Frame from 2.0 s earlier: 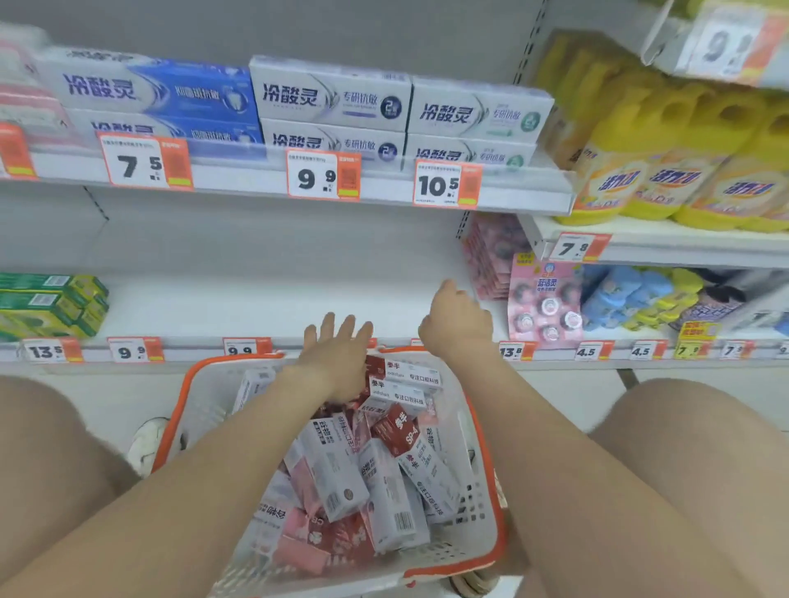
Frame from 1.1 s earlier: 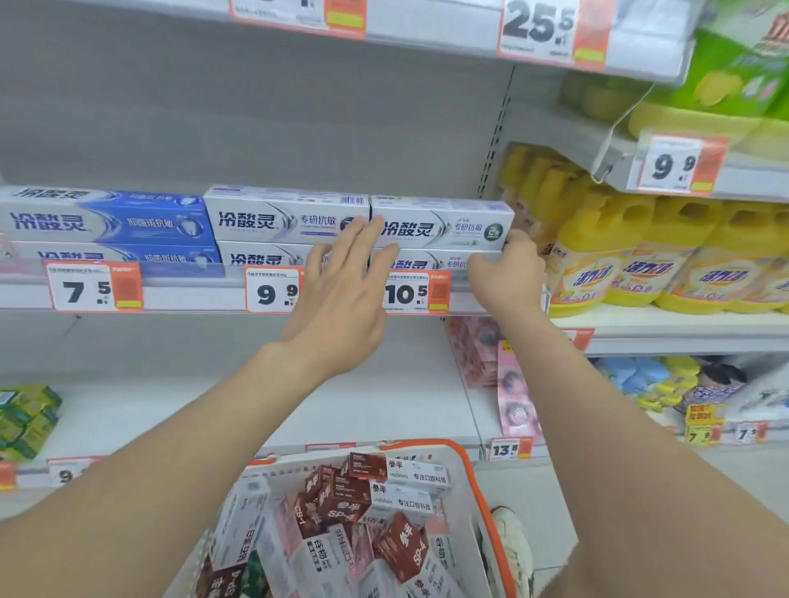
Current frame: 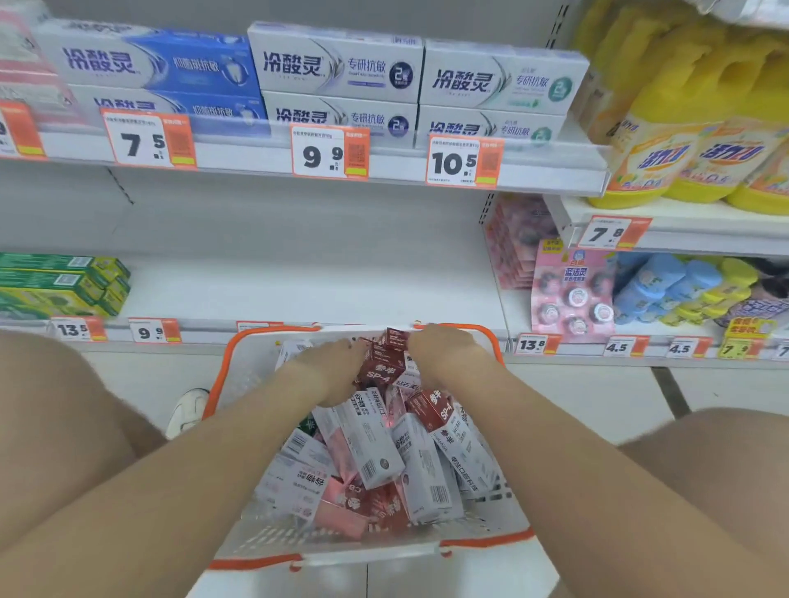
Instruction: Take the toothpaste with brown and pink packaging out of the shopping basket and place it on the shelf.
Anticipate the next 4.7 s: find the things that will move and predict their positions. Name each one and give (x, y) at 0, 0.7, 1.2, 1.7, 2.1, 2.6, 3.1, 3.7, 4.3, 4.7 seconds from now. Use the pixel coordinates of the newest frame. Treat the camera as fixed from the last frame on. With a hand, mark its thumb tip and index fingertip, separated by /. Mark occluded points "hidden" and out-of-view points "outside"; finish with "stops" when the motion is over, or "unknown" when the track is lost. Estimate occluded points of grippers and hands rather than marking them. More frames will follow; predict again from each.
dark red and white toothpaste box: (382, 367) (405, 365) (380, 349) (359, 272) (389, 264) (416, 243) (449, 267) (436, 298) (461, 323) (459, 322)
dark red and white toothpaste box: (454, 438) (454, 438) (448, 445) (455, 319) (423, 196) (439, 174) (462, 223) (442, 267) (464, 299) (460, 300)
left hand: (349, 382)/(358, 349) (399, 366)/(394, 340) (380, 309)/(364, 307) (350, 226)/(334, 237) (363, 176)/(367, 194) (362, 122)/(378, 169) (411, 160)/(412, 181) (423, 284)/(422, 255) (442, 308)/(442, 299) (445, 300)/(447, 301)
right hand: (433, 370)/(424, 360) (437, 394)/(434, 345) (462, 457)/(453, 397) (450, 308)/(435, 321) (394, 200)/(396, 185) (432, 130)/(410, 186) (432, 202)/(410, 208) (443, 304)/(450, 264) (468, 332)/(475, 295) (476, 315)/(466, 297)

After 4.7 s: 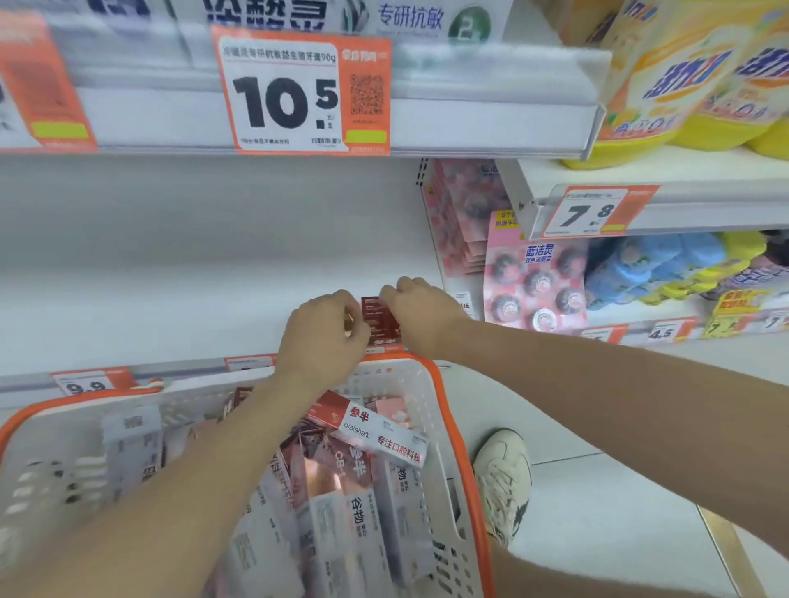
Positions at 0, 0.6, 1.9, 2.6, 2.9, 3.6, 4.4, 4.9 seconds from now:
dark red and white toothpaste box: (388, 335) (422, 335) stops
dark red and white toothpaste box: (385, 308) (403, 312) (403, 312) (403, 312) (403, 312) hidden hidden hidden
dark red and white toothpaste box: (367, 428) (338, 430) (320, 397) (406, 272) (404, 283) (444, 292) (426, 307) (436, 311)
dark red and white toothpaste box: hidden (250, 419) (289, 419) (398, 248) (396, 263) (391, 286) (423, 285) (423, 285)
left hand: (357, 320)/(360, 319) (207, 458)/(220, 403) (209, 357)/(233, 361) (319, 284)/(322, 254) (361, 268)/(360, 246) (368, 285)/(381, 294) (380, 286)/(374, 319) (390, 299)/(376, 321)
right hand: (407, 328)/(394, 302) (359, 468)/(351, 419) (312, 390)/(306, 375) (405, 297)/(418, 235) (407, 301)/(401, 249) (476, 318)/(466, 283) (464, 327)/(442, 287) (484, 330)/(483, 293)

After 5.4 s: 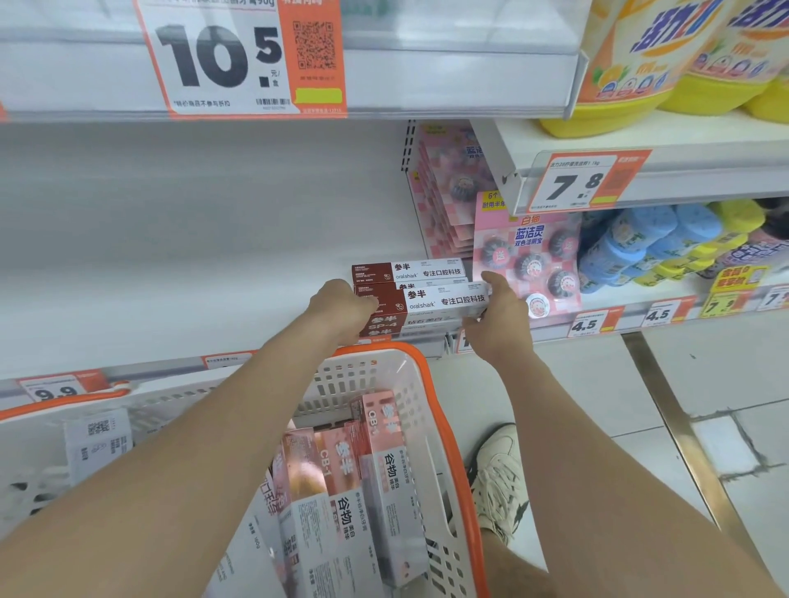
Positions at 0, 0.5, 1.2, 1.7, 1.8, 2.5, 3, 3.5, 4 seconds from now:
dark red and white toothpaste box: (99, 444) (99, 444) (99, 444) (131, 431) (146, 438) (308, 376) (425, 253) (415, 289) (420, 296)
left hand: (373, 298)/(363, 311) (278, 389)/(279, 398) outside/(103, 588) (103, 476)/(75, 443) (113, 483)/(89, 461) (226, 399)/(220, 359) (367, 251)/(371, 245) (370, 280)/(363, 288) (365, 279)/(363, 294)
right hand: (476, 324)/(487, 280) (369, 358)/(352, 356) outside/(236, 504) outside/(230, 502) outside/(235, 500) (409, 336)/(392, 325) (501, 243)/(488, 248) (469, 272)/(474, 269) (479, 287)/(488, 316)

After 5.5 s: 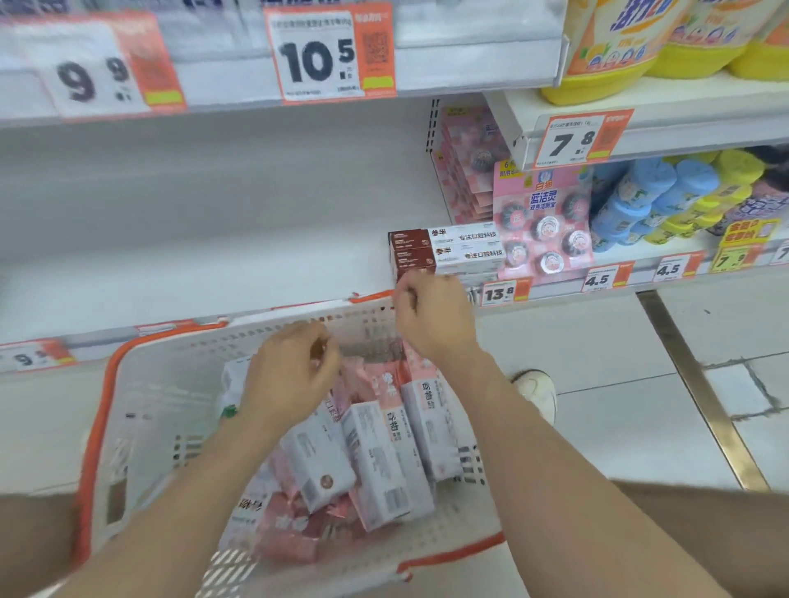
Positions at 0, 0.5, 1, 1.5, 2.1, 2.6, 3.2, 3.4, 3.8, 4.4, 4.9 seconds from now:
brown-pink and white toothpaste box: (314, 454) (298, 435) (288, 446) (269, 437) (255, 456) (244, 442) (212, 219) (265, 236) (300, 257) (300, 264) (300, 264)
brown-pink and white toothpaste box: (376, 450) (366, 418) (360, 413) (355, 399) (310, 422) (297, 405) (255, 254) (285, 266) (312, 284) stops
brown-pink and white toothpaste box: hidden hidden hidden hidden hidden hidden (281, 424) (281, 424) (281, 424) (281, 424) (271, 402)
brown-pink and white toothpaste box: hidden hidden hidden hidden hidden hidden (402, 438) (402, 438) (402, 438) (402, 438) (389, 389)
left hand: (331, 343)/(330, 356) (271, 399)/(282, 382) (271, 416)/(233, 388) (221, 403)/(213, 382) (202, 402)/(222, 389) (221, 379)/(222, 364) (179, 253)/(188, 222) (225, 250)/(240, 251) (263, 287)/(264, 280) (245, 298)/(245, 291) (246, 400)/(241, 405)
right hand: (408, 292)/(399, 305) (357, 456)/(371, 415) (359, 419)/(332, 399) (320, 419)/(319, 409) (287, 416)/(287, 407) (252, 451)/(259, 412) (258, 280)/(253, 205) (292, 280)/(280, 220) (321, 301)/(317, 237) (302, 256)/(300, 268) (373, 403)/(392, 417)

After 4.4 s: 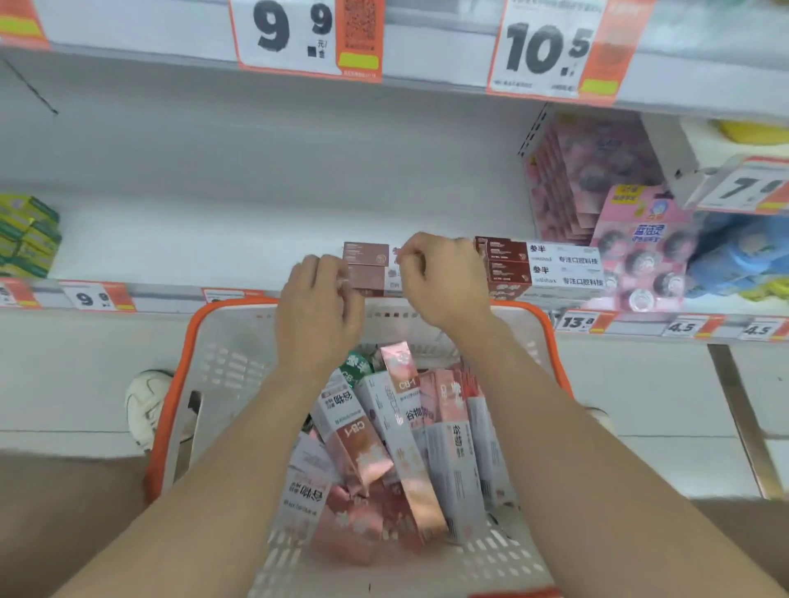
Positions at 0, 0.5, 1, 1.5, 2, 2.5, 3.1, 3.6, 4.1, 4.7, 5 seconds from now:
brown-pink and white toothpaste box: (350, 429) (337, 395) (345, 402) (360, 368) (373, 349) (417, 321) (378, 187) (397, 213) (404, 213) (410, 214) (411, 215)
brown-pink and white toothpaste box: (452, 454) (448, 401) (431, 391) (467, 381) (424, 356) (424, 296) (389, 215) (397, 236) stops
left hand: (343, 287)/(343, 279) (314, 389)/(306, 392) (318, 413)/(348, 372) (356, 380)/(363, 359) (364, 334)/(386, 334) (362, 277)/(361, 264) (312, 203)/(301, 193) (352, 238)/(357, 227) (369, 252)/(368, 237) (378, 250)/(367, 225) (355, 248)/(357, 225)
right hand: (416, 255)/(403, 264) (447, 418)/(463, 436) (420, 445)/(447, 398) (465, 366)/(467, 360) (438, 333)/(413, 352) (393, 279)/(409, 232) (380, 238)/(377, 166) (387, 240)/(393, 201) (402, 244)/(404, 207) (405, 251)/(407, 218) (416, 241)/(413, 232)

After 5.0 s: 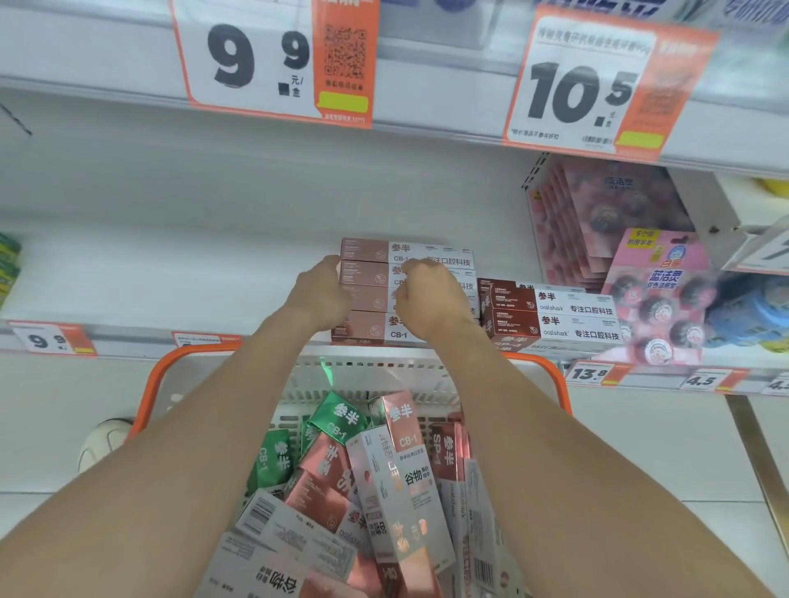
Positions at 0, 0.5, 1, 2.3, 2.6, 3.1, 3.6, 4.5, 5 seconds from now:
brown-pink and white toothpaste box: (392, 512) (392, 512) (398, 493) (357, 484) (357, 458) (375, 480) (397, 522) (403, 215) (406, 230)
brown-pink and white toothpaste box: hidden hidden (497, 485) (460, 464) (468, 463) (445, 530) (436, 544) (405, 247) (404, 257)
left hand: (345, 292)/(348, 265) (341, 439)/(348, 449) (353, 530)/(402, 453) (313, 466)/(288, 501) (327, 496)/(313, 517) (372, 541)/(364, 572) (395, 551)/(392, 529) (356, 262)/(368, 232) (342, 257)/(341, 244)
right hand: (413, 285)/(410, 274) (466, 419)/(450, 419) (464, 548)/(508, 507) (437, 520)/(481, 471) (424, 502)/(489, 462) (432, 486)/(418, 485) (402, 534)/(413, 483) (402, 275)/(392, 205) (397, 278)/(400, 216)

